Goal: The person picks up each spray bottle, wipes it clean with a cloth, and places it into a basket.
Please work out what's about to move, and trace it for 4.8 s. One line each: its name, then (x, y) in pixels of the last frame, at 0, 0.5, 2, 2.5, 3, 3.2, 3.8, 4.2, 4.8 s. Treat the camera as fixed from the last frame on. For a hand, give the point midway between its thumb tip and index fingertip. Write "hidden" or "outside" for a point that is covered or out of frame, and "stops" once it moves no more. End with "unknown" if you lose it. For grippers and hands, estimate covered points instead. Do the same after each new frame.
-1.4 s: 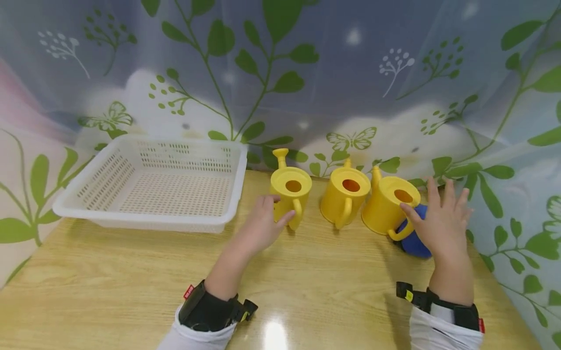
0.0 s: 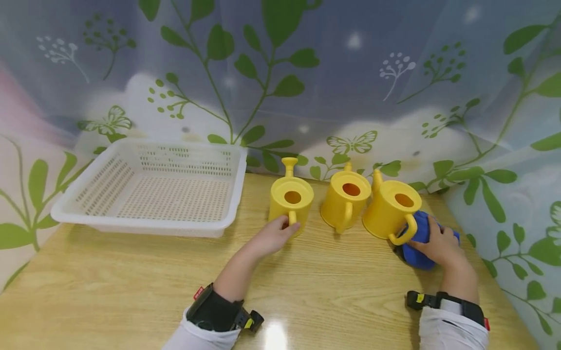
yellow watering can: (290, 205) (289, 207) (281, 203) (289, 205) (299, 212) (298, 213) (294, 211) (284, 208) (290, 211)
blue cloth with black trim: (424, 241) (430, 248) (437, 208) (384, 205) (331, 223) (322, 227) (313, 228) (305, 234) (312, 231)
left hand: (296, 221) (292, 217) (266, 194) (266, 193) (278, 198) (280, 200) (279, 201) (267, 194) (272, 197)
right hand: (411, 224) (420, 236) (448, 192) (392, 185) (330, 207) (318, 210) (301, 213) (292, 217) (300, 210)

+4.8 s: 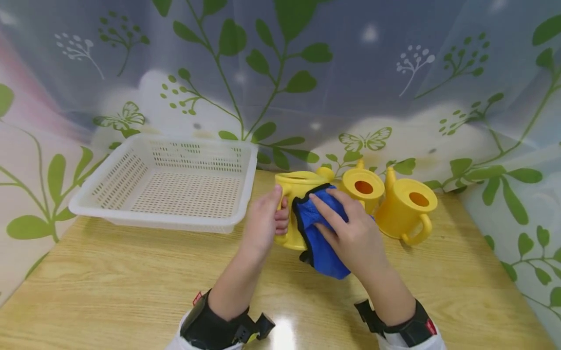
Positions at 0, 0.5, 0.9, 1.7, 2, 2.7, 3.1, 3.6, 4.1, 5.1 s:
yellow watering can: (301, 209) (299, 209) (287, 200) (306, 214) (303, 212) (299, 209) (291, 203) (304, 210) (306, 211) (307, 214)
blue cloth with black trim: (326, 231) (325, 233) (322, 243) (329, 231) (327, 233) (326, 236) (324, 250) (331, 237) stops
left hand: (283, 195) (281, 195) (266, 187) (291, 201) (286, 198) (282, 196) (273, 191) (292, 201) (290, 201) (287, 200)
right hand: (311, 208) (308, 212) (296, 231) (318, 205) (311, 212) (303, 216) (294, 233) (309, 213) stops

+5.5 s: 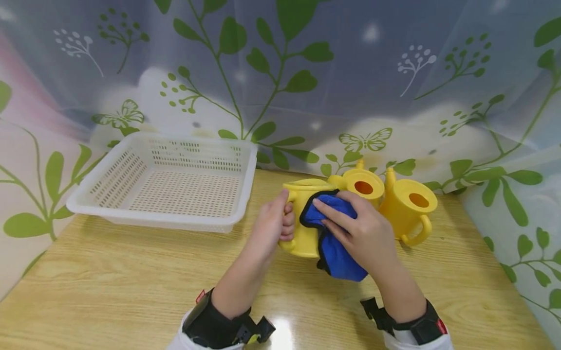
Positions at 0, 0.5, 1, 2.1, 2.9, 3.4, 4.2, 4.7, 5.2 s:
yellow watering can: (309, 217) (300, 206) (304, 211) (296, 204) (310, 218) (299, 205) (312, 220) (305, 209) (305, 207)
blue cloth with black trim: (337, 236) (336, 245) (335, 242) (337, 251) (346, 236) (342, 250) (351, 233) (348, 244) (351, 249)
left hand: (288, 200) (273, 191) (281, 195) (268, 189) (284, 196) (268, 189) (287, 198) (273, 192) (270, 191)
right hand: (316, 210) (308, 224) (311, 218) (308, 232) (324, 210) (313, 231) (330, 205) (323, 224) (322, 229)

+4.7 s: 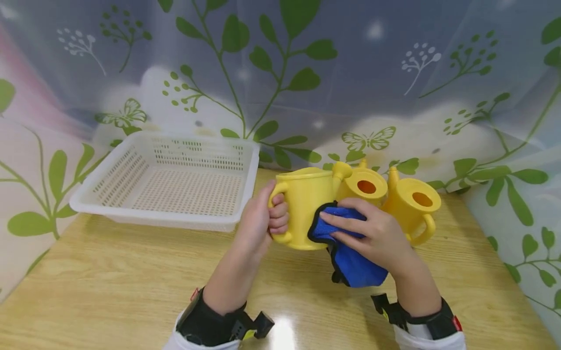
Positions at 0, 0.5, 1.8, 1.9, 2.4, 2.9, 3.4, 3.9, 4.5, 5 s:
yellow watering can: (308, 208) (308, 206) (312, 210) (310, 208) (305, 203) (318, 214) (310, 206) (298, 196) (317, 210) (305, 199)
blue cloth with black trim: (352, 244) (354, 249) (359, 243) (358, 243) (354, 242) (360, 232) (356, 237) (353, 245) (360, 231) (359, 241)
left hand: (276, 191) (273, 190) (276, 191) (273, 190) (267, 188) (282, 195) (274, 190) (260, 184) (281, 194) (265, 188)
right hand: (326, 224) (325, 228) (333, 220) (331, 223) (330, 222) (342, 199) (334, 209) (327, 219) (348, 197) (336, 210)

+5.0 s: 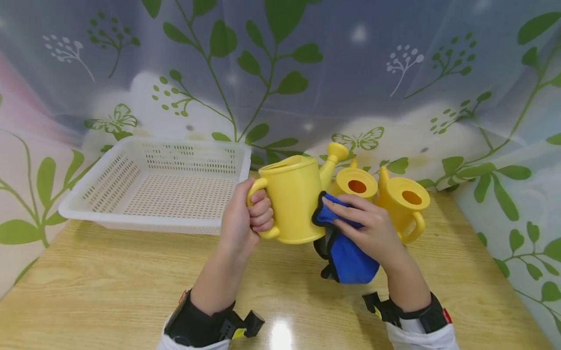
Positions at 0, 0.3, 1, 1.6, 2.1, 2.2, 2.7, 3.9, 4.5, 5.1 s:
yellow watering can: (294, 199) (288, 195) (311, 211) (298, 200) (291, 194) (292, 195) (307, 207) (304, 202) (311, 210) (316, 213)
blue cloth with black trim: (348, 240) (349, 245) (356, 232) (350, 238) (356, 246) (354, 244) (355, 232) (353, 235) (356, 230) (358, 227)
left hand: (254, 189) (246, 186) (270, 197) (254, 189) (247, 187) (249, 187) (262, 194) (261, 192) (271, 198) (278, 203)
right hand: (326, 210) (325, 217) (345, 196) (335, 205) (332, 214) (333, 212) (343, 198) (338, 200) (346, 194) (351, 188)

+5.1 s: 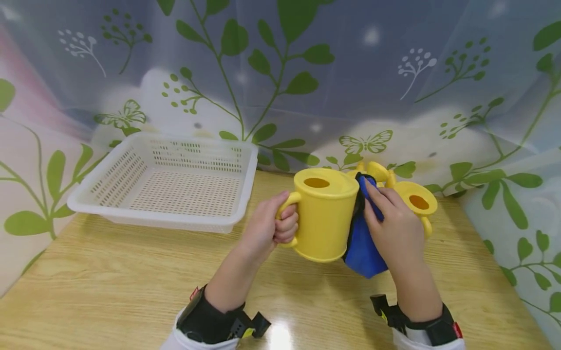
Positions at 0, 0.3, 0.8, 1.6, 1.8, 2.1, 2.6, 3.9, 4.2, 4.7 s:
yellow watering can: (323, 214) (316, 208) (301, 195) (307, 195) (308, 198) (305, 196) (304, 198) (310, 211) (308, 210) (305, 210)
blue cloth with black trim: (365, 229) (359, 234) (357, 246) (380, 237) (380, 233) (387, 231) (388, 231) (368, 246) (364, 249) (373, 255)
left hand: (285, 203) (275, 197) (260, 189) (282, 202) (290, 203) (297, 210) (308, 226) (320, 239) stops
right hand: (359, 191) (348, 199) (339, 209) (366, 198) (368, 195) (375, 193) (376, 191) (345, 210) (335, 218) (328, 227)

